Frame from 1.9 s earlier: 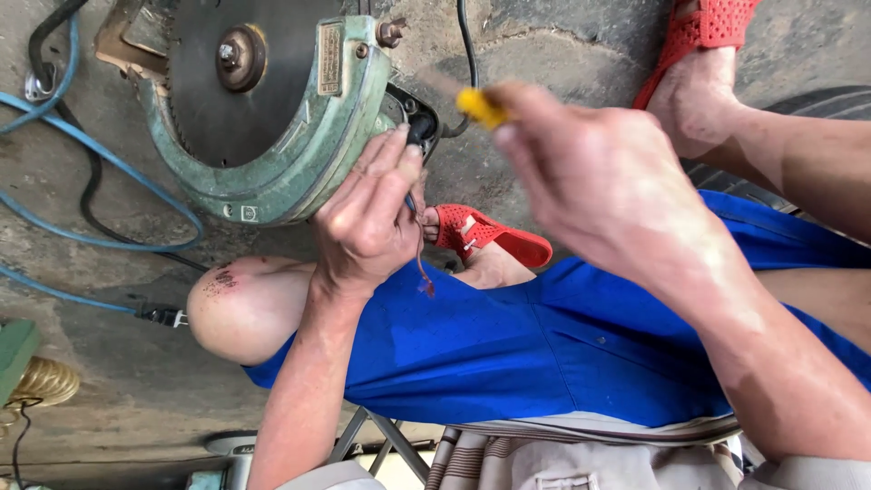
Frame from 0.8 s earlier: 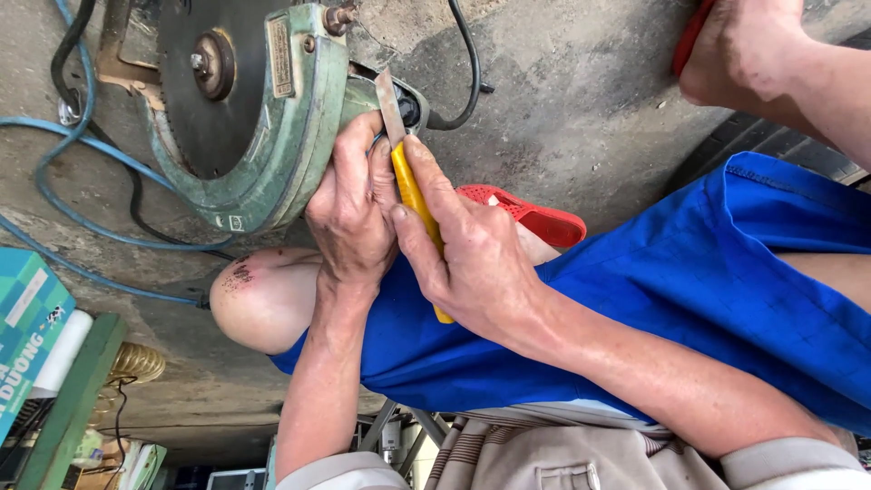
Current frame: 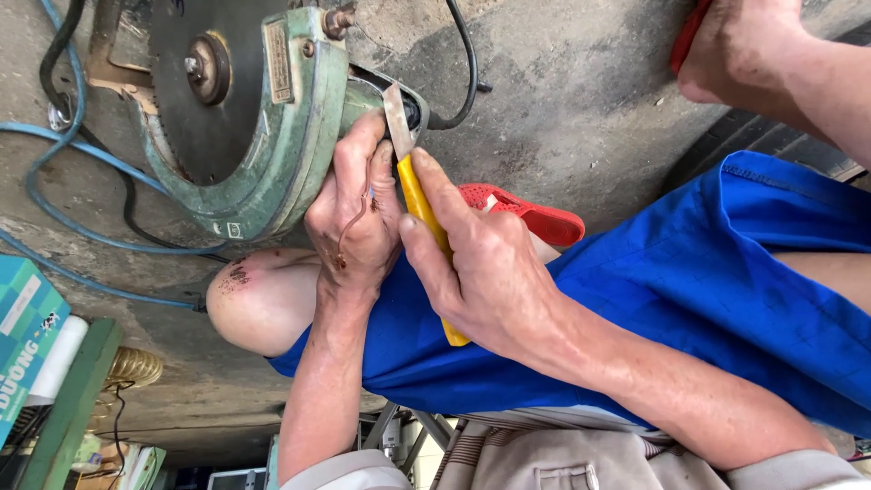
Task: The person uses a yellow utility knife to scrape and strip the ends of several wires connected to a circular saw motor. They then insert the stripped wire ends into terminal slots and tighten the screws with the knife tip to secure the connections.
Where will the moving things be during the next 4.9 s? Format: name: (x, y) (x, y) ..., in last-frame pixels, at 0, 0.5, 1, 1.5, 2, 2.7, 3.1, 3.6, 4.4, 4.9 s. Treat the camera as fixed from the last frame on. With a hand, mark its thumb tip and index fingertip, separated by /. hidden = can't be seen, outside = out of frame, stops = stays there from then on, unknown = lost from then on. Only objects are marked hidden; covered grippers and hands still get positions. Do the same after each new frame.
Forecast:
yellow utility knife: (422, 211) (422, 191) (458, 160) (468, 211) (464, 217) (460, 215) (448, 189) (441, 170) stops
cord end with bare copper wire: (365, 201) (369, 210) (372, 216) (382, 218) stops
left hand: (378, 143)/(385, 118) (391, 151)/(393, 125) (385, 149)/(390, 131) (394, 144)/(393, 144) (391, 140)/(392, 139) (389, 141)/(392, 134) (389, 149)/(390, 147) stops
right hand: (412, 229)/(420, 152) (413, 203)/(421, 132) (453, 160)/(443, 102) (470, 199)/(462, 126) (472, 200)/(462, 130) (467, 202)/(454, 134) (450, 222)/(420, 175) (438, 210)/(417, 157) (434, 208)/(416, 149) (443, 206)/(420, 150)

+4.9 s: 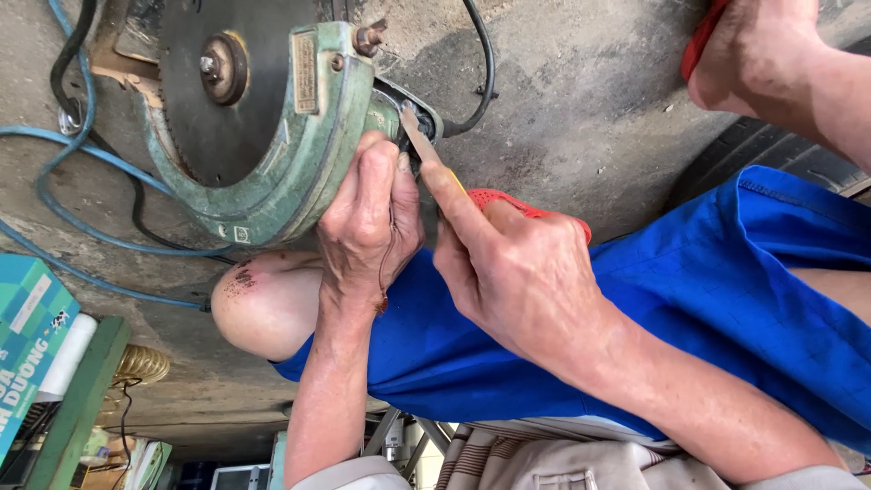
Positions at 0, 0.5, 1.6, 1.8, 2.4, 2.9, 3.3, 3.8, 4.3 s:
yellow utility knife: (453, 180) (446, 201) (509, 153) (548, 173) (515, 147) (489, 144) (491, 125) (474, 126) (495, 125)
green circular saw: (259, 117) (257, 115) (252, 99) (261, 98) (260, 104) (248, 122) (249, 130) (249, 125) (250, 117)
cord end with bare copper wire: (392, 231) (388, 231) (450, 252) (433, 264) (419, 275) (403, 280) (403, 281) (406, 277) (407, 275)
left hand: (396, 159)/(398, 162) (389, 157)/(395, 165) (427, 177)/(421, 149) (426, 216)/(434, 187) (424, 212)/(425, 207) (399, 227)/(412, 207) (404, 226)/(412, 201) stops
right hand: (453, 216)/(430, 161) (446, 217)/(432, 150) (548, 178)/(517, 133) (562, 186)/(514, 161) (518, 152)/(473, 154) (482, 124)/(449, 157) (505, 125)/(449, 140) (454, 124)/(429, 147) (518, 130)/(455, 141)

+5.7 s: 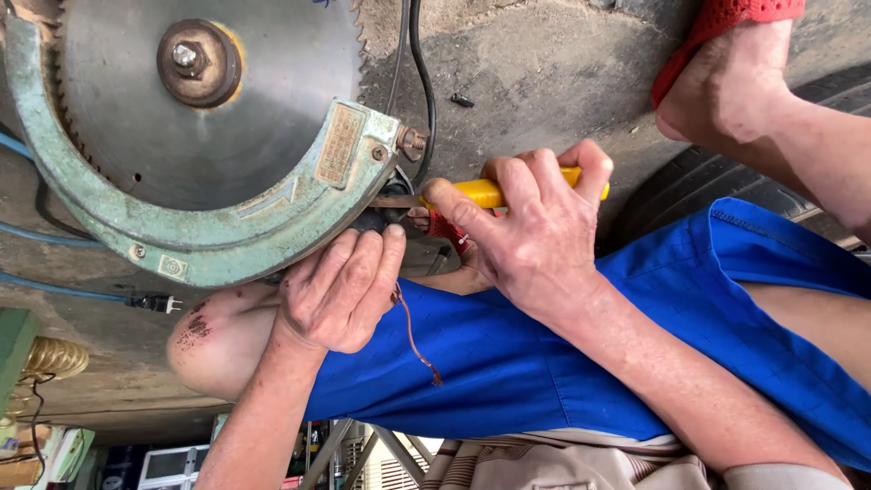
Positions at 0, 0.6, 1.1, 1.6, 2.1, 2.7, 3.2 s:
yellow utility knife: (479, 195) (490, 212) (475, 207) (480, 206) (520, 172) (478, 193) (472, 191)
left hand: (383, 250)/(398, 232) (404, 227)/(385, 211) (398, 230)/(381, 222) (399, 228)/(382, 219) (399, 227)/(383, 222) (388, 241)/(386, 240) (375, 253)/(384, 236)
right hand: (467, 186)/(433, 184) (475, 214)/(440, 198) (460, 199)/(427, 192) (472, 196)/(433, 193) (534, 174)/(468, 160) (461, 168)/(438, 191) (457, 175)/(426, 188)

